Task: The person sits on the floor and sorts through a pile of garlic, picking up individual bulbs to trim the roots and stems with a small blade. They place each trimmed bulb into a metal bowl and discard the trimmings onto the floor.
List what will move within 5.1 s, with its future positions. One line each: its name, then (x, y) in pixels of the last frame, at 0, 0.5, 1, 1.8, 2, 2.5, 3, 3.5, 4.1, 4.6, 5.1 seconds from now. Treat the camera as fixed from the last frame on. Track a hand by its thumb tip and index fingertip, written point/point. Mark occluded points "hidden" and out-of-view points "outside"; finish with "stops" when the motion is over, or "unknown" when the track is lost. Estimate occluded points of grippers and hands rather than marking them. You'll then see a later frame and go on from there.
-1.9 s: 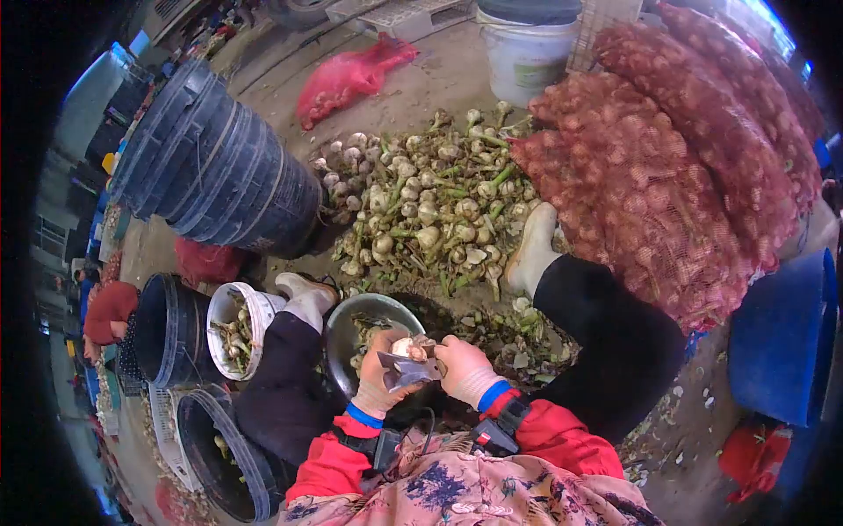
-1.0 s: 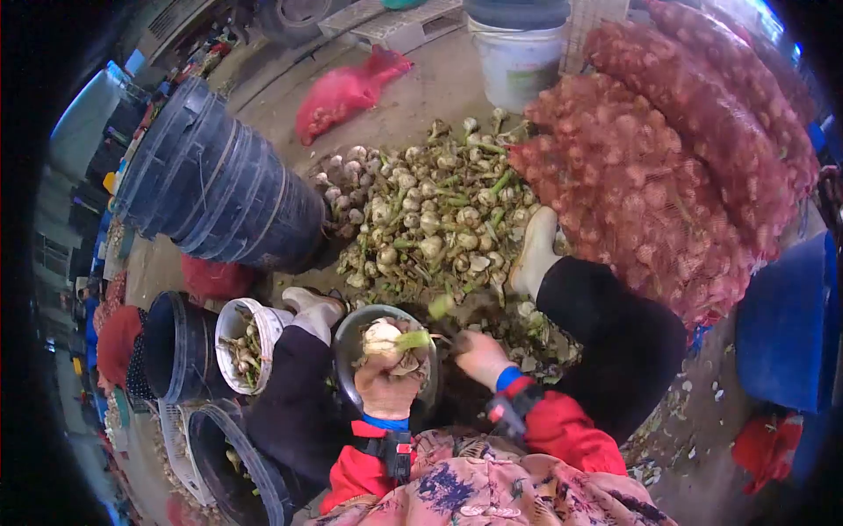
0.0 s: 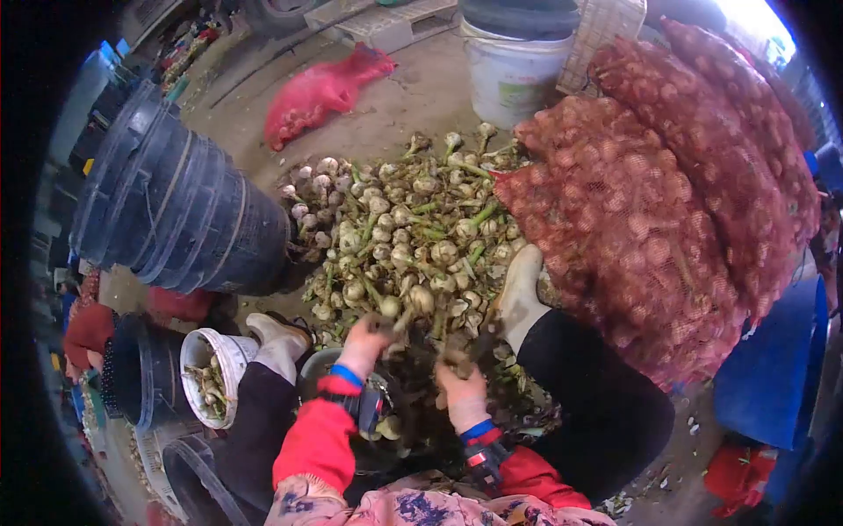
small knife: (477, 351) (424, 420) (393, 437) (395, 402) (447, 381) (453, 370) (460, 356) (468, 392) (395, 446) (427, 400) (402, 428)
garlic bulb: (390, 309) (384, 418) (388, 432) (339, 410) (336, 408) hidden hidden hidden hidden hidden hidden
garlic bulb: hidden hidden hidden hidden hidden hidden (414, 349) (398, 420) (388, 432) (382, 450) (330, 409)
left hand: (393, 335)/(390, 319) (406, 439)/(387, 396) (409, 453)/(388, 420) (337, 424)/(350, 400) (346, 424)/(354, 402) (399, 320)/(394, 307) (419, 352)/(415, 327) (416, 450)/(397, 401) (413, 451)/(387, 419) (406, 464)/(373, 430) (305, 416)/(340, 401)
right hand: (439, 370)/(441, 358) (418, 430)/(413, 412) (430, 438)/(423, 427) (411, 426)/(407, 411) (440, 409)/(441, 398) (423, 389)/(425, 380) (432, 369)/(440, 351) (439, 432)/(439, 413) (433, 447)/(428, 436) (453, 420)/(450, 409) (413, 430)/(413, 420)

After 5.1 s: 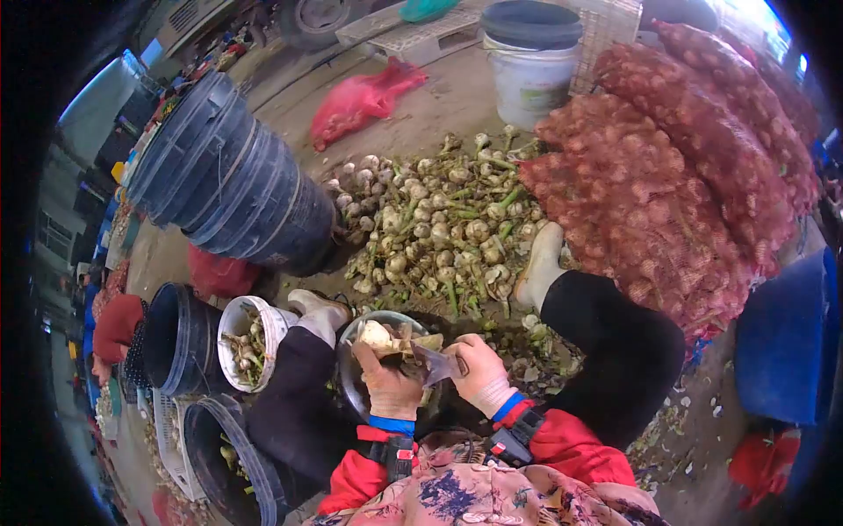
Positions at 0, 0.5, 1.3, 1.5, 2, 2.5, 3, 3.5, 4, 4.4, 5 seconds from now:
small knife: (440, 363) (485, 331) (513, 297) (464, 335) (425, 383) (448, 362) (479, 329) (501, 309) (484, 314) (431, 378) (436, 369)
garlic bulb: (377, 337) (392, 351) hidden hidden hidden hidden hidden hidden hidden hidden hidden
garlic bulb: hidden hidden (442, 269) (433, 317) (421, 363) (365, 336) (384, 351) hidden hidden hidden hidden
garlic bulb: hidden hidden hidden hidden hidden hidden hidden (445, 252) (442, 335) (424, 356) (426, 373)
left hand: (352, 342)/(386, 330) (395, 358)/(393, 345) (449, 281)/(437, 263) (439, 332)/(426, 297) (444, 389)/(423, 350) (368, 345)/(375, 333) (385, 362)/(389, 343) (462, 267)/(446, 256) (441, 357)/(439, 317) (440, 386)/(425, 340) (446, 390)/(422, 350)
right hand: (450, 366)/(451, 354) (472, 352)/(476, 342) (474, 318)/(475, 315) (461, 341)/(463, 329) (456, 382)/(454, 374) (453, 367)/(453, 356) (471, 361)/(472, 351) (468, 333)/(471, 327) (456, 333)/(457, 322) (458, 377)/(453, 369) (491, 354)/(492, 347)

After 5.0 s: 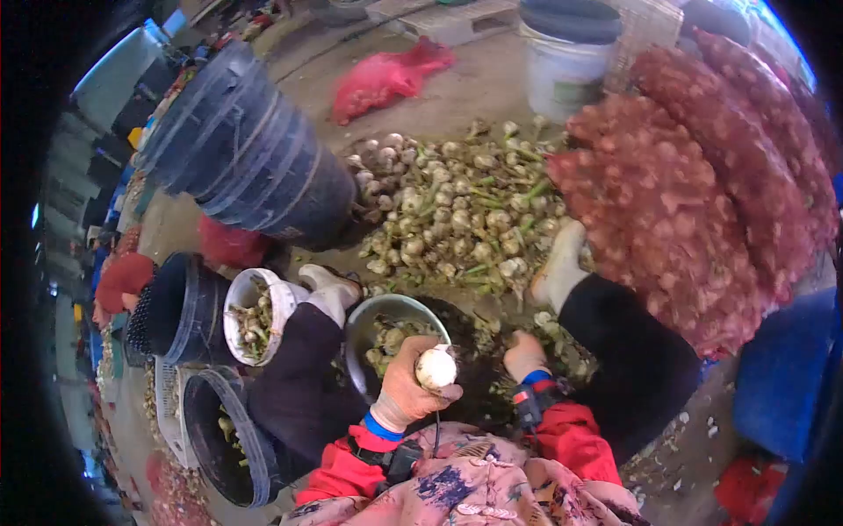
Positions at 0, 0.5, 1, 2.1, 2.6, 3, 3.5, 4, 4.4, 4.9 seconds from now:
small knife: (445, 362) (450, 354) (508, 323) (465, 341) (432, 372) (494, 330) (466, 333) (502, 318) (512, 313) (496, 323)
garlic bulb: (436, 367) (409, 328) hidden hidden hidden hidden hidden hidden hidden hidden
garlic bulb: hidden hidden hidden (431, 339) (435, 355) (393, 334) (406, 313) hidden hidden hidden
left hand: (454, 386)/(434, 343) (412, 349)/(413, 321) (414, 347)/(398, 317) (450, 363)/(434, 318) (456, 381)/(436, 344) (416, 348)/(398, 321) (391, 315)/(418, 307) (440, 257)/(440, 256) (467, 238)/(435, 226) (466, 229)/(459, 227)
right hand: (502, 349)/(503, 343) (463, 354)/(460, 342) (489, 335)/(493, 328) (465, 356)/(464, 340) (466, 376)/(463, 367) (488, 338)/(492, 331) (469, 352)/(469, 339) (478, 333)/(482, 325) (483, 323)/(488, 315) (483, 323)/(488, 315)

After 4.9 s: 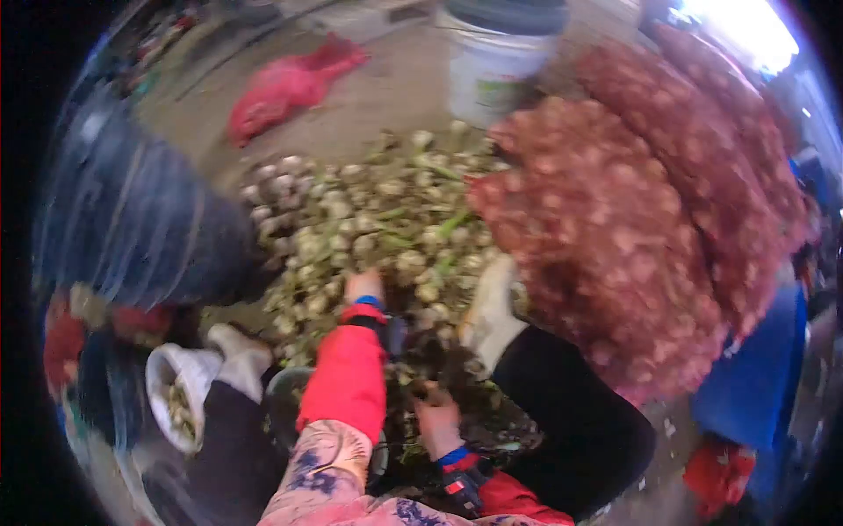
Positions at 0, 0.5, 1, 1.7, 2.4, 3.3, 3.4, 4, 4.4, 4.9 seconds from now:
small knife: (420, 401) (399, 425) (374, 451) (367, 456) (377, 455) (433, 380) (442, 371) (449, 372) (373, 437) (370, 450)
garlic bulb: hidden (360, 356) (369, 437) (359, 458) (288, 447) hidden hidden hidden hidden hidden
garlic bulb: hidden hidden hidden hidden hidden hidden hidden (372, 353) (360, 432) (359, 463)
left hand: (375, 274)/(367, 271) (362, 361)/(365, 347) (382, 466)/(356, 418) (383, 482)/(351, 446) (286, 455)/(299, 430) (363, 335)/(361, 309) (371, 315)/(370, 289) (385, 374)/(373, 338) (379, 460)/(358, 416) (389, 485)/(359, 455)
right hand: (405, 398)/(410, 386) (396, 398)/(399, 383) (400, 461)/(397, 449) (398, 459)/(393, 448) (387, 458)/(381, 447) (406, 405)/(408, 396) (406, 400)/(408, 392) (407, 398)/(408, 388) (391, 446)/(391, 433) (407, 446)/(403, 437)

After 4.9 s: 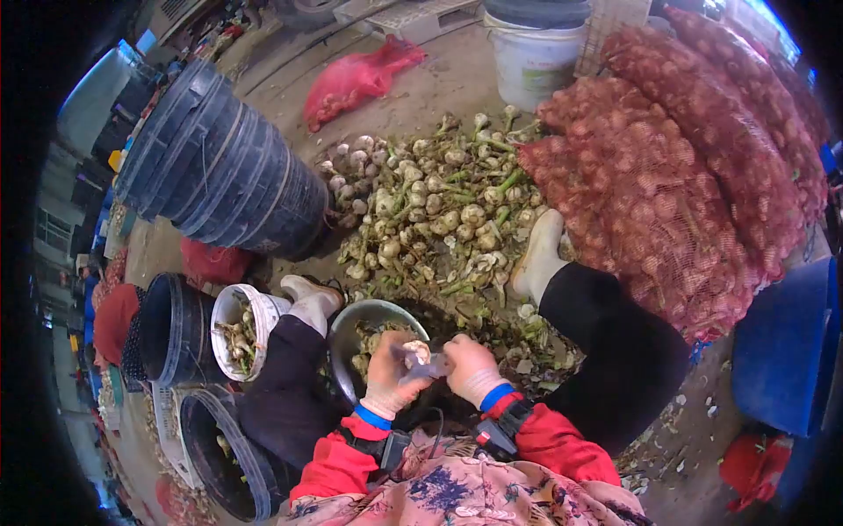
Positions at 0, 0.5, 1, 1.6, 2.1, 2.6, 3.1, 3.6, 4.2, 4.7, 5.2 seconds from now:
small knife: (424, 366) (430, 354) (481, 321) (474, 307) (413, 351) (420, 350) (427, 350) (473, 319) (474, 303) (510, 286) (426, 358)
garlic bulb: (415, 352) (376, 331) (377, 353) hidden hidden hidden hidden hidden hidden hidden hidden
garlic bulb: hidden hidden hidden (394, 250) (414, 328) (416, 360) (369, 320) hidden hidden hidden hidden
garlic bulb: hidden hidden hidden hidden hidden hidden hidden hidden hidden (450, 308) (412, 340)
left hand: (439, 378)/(416, 345) (379, 346)/(381, 322) (386, 357)/(373, 333) (396, 254)/(386, 256) (426, 352)/(412, 312) (436, 372)/(406, 332) (357, 323)/(396, 308) (378, 361)/(354, 333) (408, 273)/(405, 263) (427, 333)/(439, 302) (432, 371)/(411, 322)
right hand: (459, 364)/(456, 355) (439, 365)/(439, 349) (466, 345)/(468, 337) (446, 334)/(449, 327) (444, 351)/(439, 344) (469, 354)/(470, 347) (436, 354)/(434, 339) (459, 345)/(462, 336) (448, 329)/(450, 322) (464, 319)/(457, 294) (455, 366)/(447, 354)

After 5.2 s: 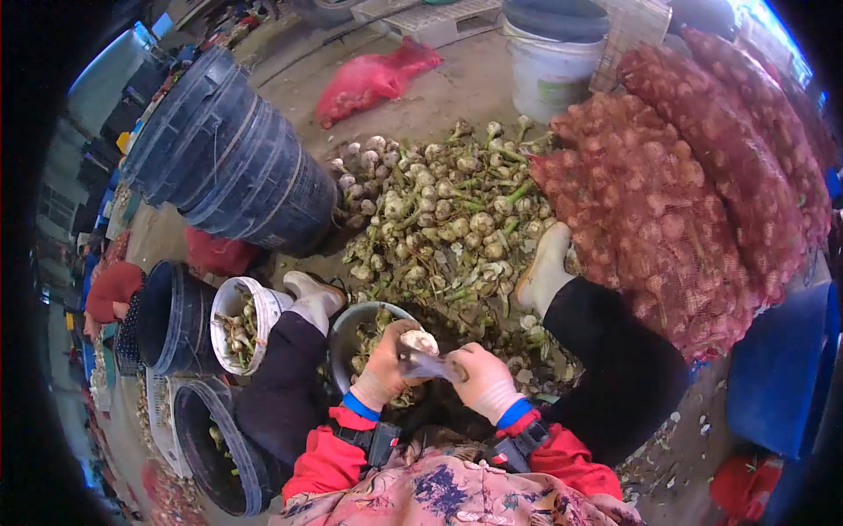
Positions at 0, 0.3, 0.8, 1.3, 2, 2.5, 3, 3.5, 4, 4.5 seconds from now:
small knife: (429, 364) (416, 377) (476, 321) (424, 360) (472, 314) (483, 311) (490, 317) (478, 313) (533, 298) (421, 372)
garlic bulb: (418, 346) (420, 356) (397, 352) (382, 337) hidden hidden hidden hidden hidden hidden
garlic bulb: hidden hidden hidden hidden hidden hidden hidden hidden (425, 317) (429, 354)
left hand: (435, 377)/(417, 327) (440, 382)/(418, 339) (415, 372)/(386, 330) (382, 346)/(391, 322) (386, 253)/(377, 244) (358, 260)/(353, 249) (328, 268)/(329, 256) (417, 266)/(416, 256) (428, 332)/(427, 301) (443, 373)/(433, 340)
right hand: (458, 373)/(451, 362) (451, 379)/(450, 373) (478, 345)/(480, 332) (438, 363)/(437, 347) (450, 345)/(453, 340) (451, 339)/(454, 335) (458, 343)/(462, 335) (455, 334)/(457, 327) (485, 325)/(485, 319) (454, 382)/(456, 373)

